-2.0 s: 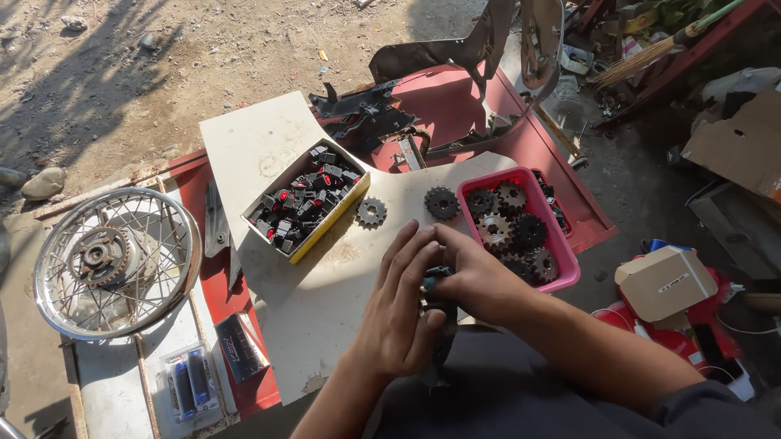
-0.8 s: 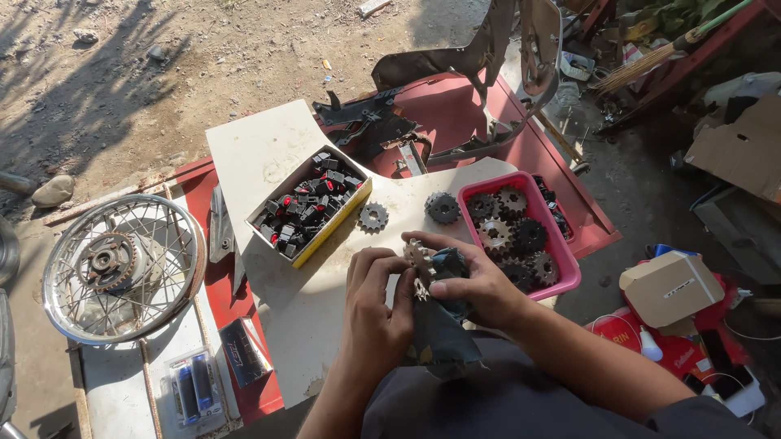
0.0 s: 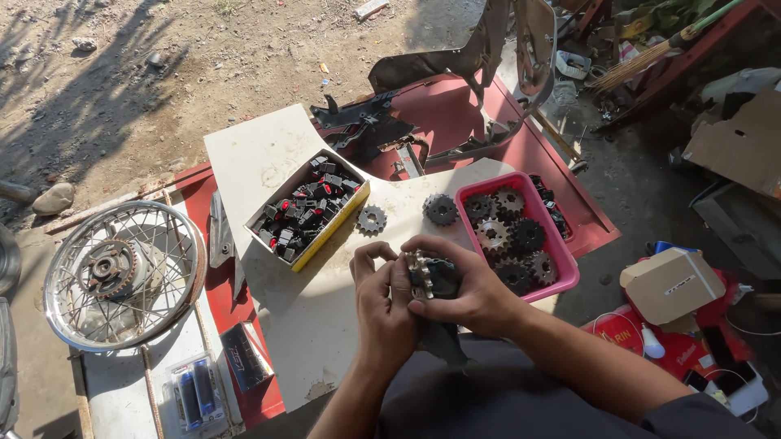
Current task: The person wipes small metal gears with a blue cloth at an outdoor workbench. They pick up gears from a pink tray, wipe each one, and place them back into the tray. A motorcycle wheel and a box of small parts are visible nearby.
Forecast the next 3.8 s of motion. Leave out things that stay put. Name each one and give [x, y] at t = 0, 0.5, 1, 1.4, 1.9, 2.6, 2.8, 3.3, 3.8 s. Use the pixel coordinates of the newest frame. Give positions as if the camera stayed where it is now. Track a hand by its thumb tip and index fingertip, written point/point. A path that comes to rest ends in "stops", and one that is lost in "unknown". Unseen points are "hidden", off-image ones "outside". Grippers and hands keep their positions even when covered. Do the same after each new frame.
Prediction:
blue cloth: [441, 307] [457, 296] [429, 290] [419, 307] [402, 276] [394, 297] [415, 286] [406, 281] [381, 306]
small metal gear: [422, 274] [445, 257] [407, 253] [399, 263] [378, 269] [372, 280] [390, 267] [383, 266] [382, 271]
left hand: [401, 265]/[418, 283] [364, 253]/[382, 256] [388, 243]/[412, 222] [381, 243]/[416, 248] [364, 235]/[392, 229] [337, 259]/[370, 252] [361, 261]/[389, 264] [375, 272]/[379, 250] [356, 262]/[388, 232]
right hand: [419, 311]/[404, 250] [432, 296]/[436, 226] [404, 290]/[405, 254] [413, 290]/[396, 269] [406, 258]/[394, 233] [393, 317]/[377, 289] [414, 276]/[405, 257] [409, 255]/[396, 229] [396, 304]/[369, 287]

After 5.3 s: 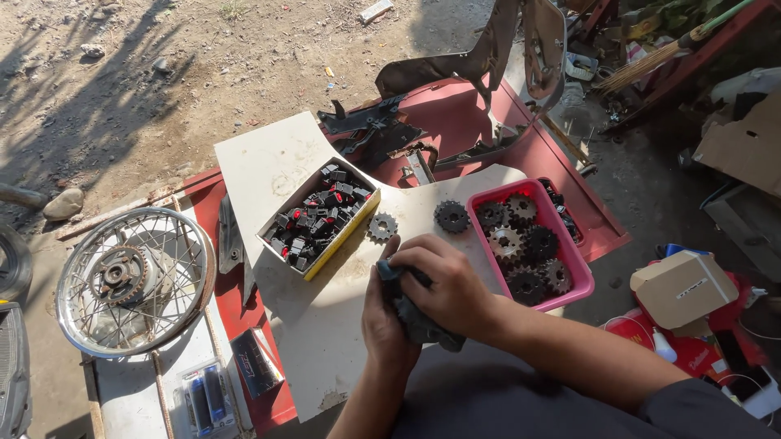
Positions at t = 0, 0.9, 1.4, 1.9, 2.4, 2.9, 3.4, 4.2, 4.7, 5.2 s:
blue cloth: [411, 307] [404, 325] [409, 300] [418, 302] [418, 330] [422, 308] [427, 284] [425, 298] [415, 314] [407, 312]
small metal gear: hidden [387, 271] [388, 278] [388, 284] [383, 287] [382, 288] [381, 290] [399, 289] [392, 289] [386, 290]
left hand: [375, 272]/[401, 240] [363, 269]/[393, 238] [370, 275]/[399, 245] [356, 274]/[401, 244] [346, 295]/[397, 258] [361, 277]/[385, 260] [352, 277]/[380, 248] [368, 273]/[383, 252] [375, 275]/[404, 272] [360, 276]/[396, 253]
right hand: [403, 273]/[391, 262] [391, 301]/[376, 288] [396, 264]/[388, 254] [401, 266]/[395, 256] [412, 304]/[398, 290] [414, 281]/[405, 265] [423, 266]/[414, 233] [432, 262]/[401, 244] [415, 315]/[397, 296] [408, 292]/[390, 280]

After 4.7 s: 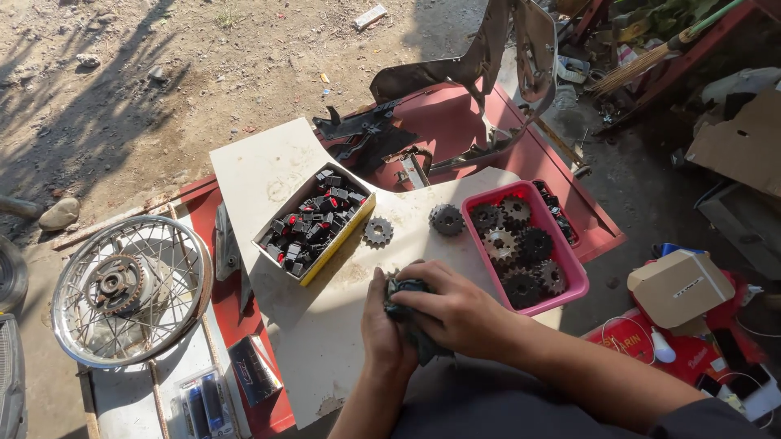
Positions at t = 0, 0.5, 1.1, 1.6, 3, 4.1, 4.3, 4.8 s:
left hand: [372, 277]/[401, 274] [358, 278]/[393, 255] [360, 275]/[399, 248] [374, 273]/[412, 252] [346, 276]/[399, 251] [355, 286]/[405, 258] [352, 285]/[403, 258] [350, 282]/[400, 258]
right hand: [412, 316]/[394, 297] [405, 294]/[387, 281] [405, 275]/[396, 265] [400, 287]/[395, 275] [403, 305]/[404, 304] [395, 296]/[398, 295] [393, 297]/[395, 293] [386, 318]/[388, 319]

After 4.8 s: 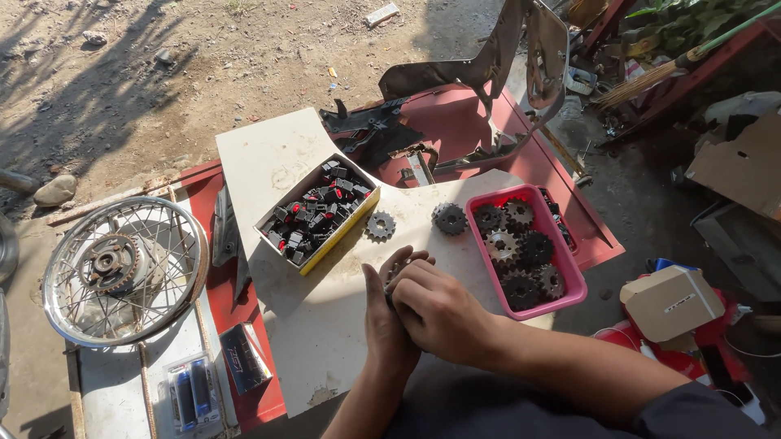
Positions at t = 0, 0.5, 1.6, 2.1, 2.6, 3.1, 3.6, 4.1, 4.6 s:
blue cloth: [422, 311] [428, 307] [436, 310] [421, 337] [421, 331] [428, 318] [400, 316] [427, 314] [415, 340]
right hand: [397, 306]/[399, 307] [410, 266]/[417, 264] [419, 270]/[423, 277] [397, 303]/[402, 311] [398, 298]/[401, 308] [410, 273]/[414, 282] [391, 298]/[399, 313] [406, 263]/[409, 271] [398, 314]/[398, 314]

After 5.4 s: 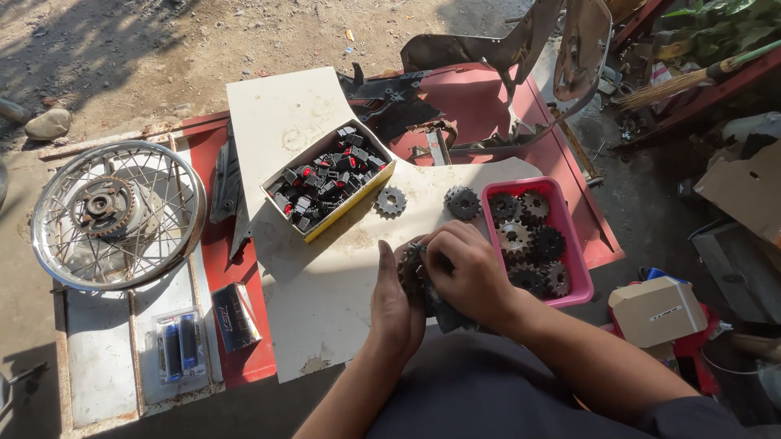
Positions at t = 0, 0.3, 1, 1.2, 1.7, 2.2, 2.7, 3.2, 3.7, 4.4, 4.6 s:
blue cloth: [441, 305] [453, 301] [485, 277] [479, 281] [488, 284] [497, 283] [513, 293] [554, 281] [528, 291] [474, 273] [427, 270]
small metal gear: [412, 268] [419, 266] [462, 264] [461, 263] [468, 273] [473, 249] [507, 228] [540, 207] stops
small metal gear: [512, 237] [512, 237] [512, 237] [512, 237] [512, 237] [512, 237] [512, 237] [512, 237] [502, 252] [447, 260] [423, 253]
left hand: [376, 243]/[428, 229] [389, 244]/[429, 232] [457, 249]/[473, 236] [450, 246]/[474, 237] [461, 249]/[490, 252] [455, 230]/[489, 232] [475, 242]/[495, 245] [527, 234]/[526, 228] [541, 250]/[527, 230] [439, 225]/[467, 222] [403, 233]/[432, 221]
right hand: [423, 251]/[432, 262] [434, 253]/[439, 257] [490, 279]/[471, 257] [477, 281]/[463, 263] [488, 258]/[480, 243] [484, 269]/[474, 253] [494, 257]/[491, 234] [530, 247]/[528, 218] [521, 253]/[523, 233] [463, 236]/[477, 199] [434, 262]/[421, 246]

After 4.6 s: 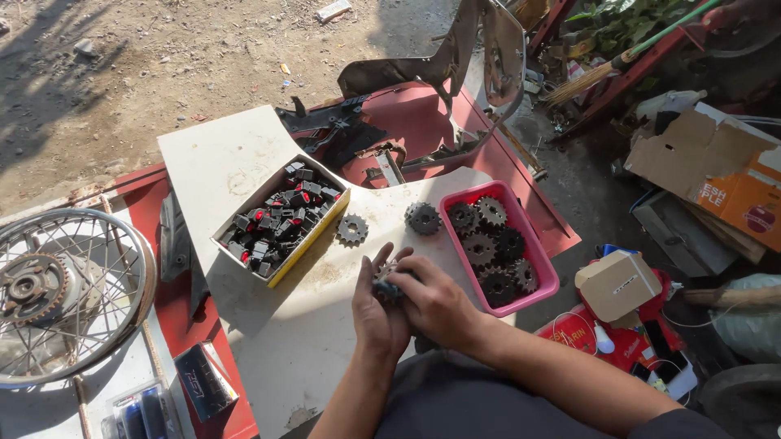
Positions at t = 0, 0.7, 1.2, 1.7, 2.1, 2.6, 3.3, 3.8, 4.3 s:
blue cloth: [390, 295] [383, 309] [403, 320] [422, 322] [409, 314] [427, 334] [398, 297] [380, 303] [376, 297]
small metal gear: [387, 276] [386, 275] [394, 287] [392, 289] [393, 285] [386, 290] [376, 282] [369, 277] [361, 277]
left hand: [362, 261]/[389, 244] [342, 267]/[383, 239] [368, 272]/[395, 258] [371, 273]/[392, 251] [376, 281]/[400, 255] [359, 280]/[396, 260] [361, 274]/[387, 249] [340, 275]/[373, 248] [355, 282]/[371, 265]
right hand: [397, 286]/[381, 272] [388, 325]/[368, 305] [396, 324]/[381, 305] [416, 301]/[404, 278] [408, 310]/[390, 292] [417, 298]/[400, 292] [405, 285]/[384, 261] [385, 302]/[364, 283] [375, 308]/[361, 279]

